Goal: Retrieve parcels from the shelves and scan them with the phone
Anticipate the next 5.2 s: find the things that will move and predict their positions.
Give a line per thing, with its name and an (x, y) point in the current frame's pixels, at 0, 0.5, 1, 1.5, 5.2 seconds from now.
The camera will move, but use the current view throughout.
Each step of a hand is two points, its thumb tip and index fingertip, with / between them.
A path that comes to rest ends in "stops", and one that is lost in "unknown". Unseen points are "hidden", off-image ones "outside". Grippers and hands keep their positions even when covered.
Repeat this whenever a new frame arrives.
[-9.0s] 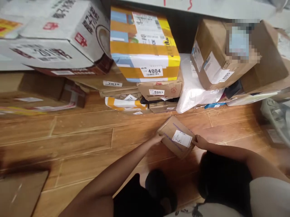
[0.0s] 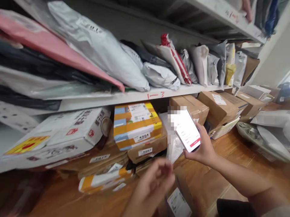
smartphone: (187, 130) (168, 155) (168, 155) (168, 155) hidden
right hand: (186, 146)/(193, 121) (174, 174)/(174, 145) stops

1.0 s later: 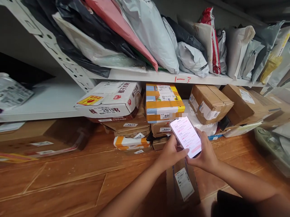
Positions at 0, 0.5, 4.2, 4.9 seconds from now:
left hand: (190, 150)/(186, 134) (188, 139)/(184, 133) unknown

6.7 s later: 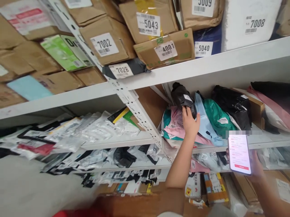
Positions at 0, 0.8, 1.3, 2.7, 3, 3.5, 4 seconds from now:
smartphone: (239, 153) (195, 123) (204, 118) (223, 174) (210, 163) (200, 158) (199, 158)
pink plastic mailer: (176, 125) (180, 132) (189, 124) (182, 148) (177, 147) (175, 147) (174, 147)
black plastic mailer with number sticker: (184, 100) (184, 106) stops
left hand: (197, 113)/(188, 106) (178, 125)/(175, 119) (183, 109)/(182, 106) (170, 156)/(167, 157) (174, 154)/(167, 152) (175, 156)/(169, 154) (174, 157)/(169, 154)
right hand: (251, 147)/(232, 147) (200, 119)/(195, 116) (209, 113)/(205, 112) (226, 166)/(215, 167) (216, 158)/(203, 162) (207, 175)/(195, 152) (205, 173)/(194, 153)

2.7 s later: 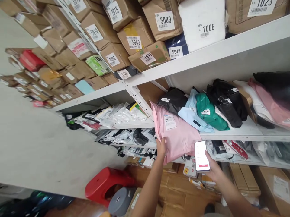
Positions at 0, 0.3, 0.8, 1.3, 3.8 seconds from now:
smartphone: (202, 156) (190, 145) (182, 141) (182, 140) outside
pink plastic mailer: (176, 133) (173, 133) (171, 133) (171, 133) outside
left hand: (164, 137)/(162, 138) (168, 137)/(163, 135) (168, 138)/(165, 137) (168, 139)/(165, 137) outside
right hand: (204, 150)/(198, 151) (195, 142)/(187, 145) (182, 151)/(181, 136) (180, 150)/(180, 137) outside

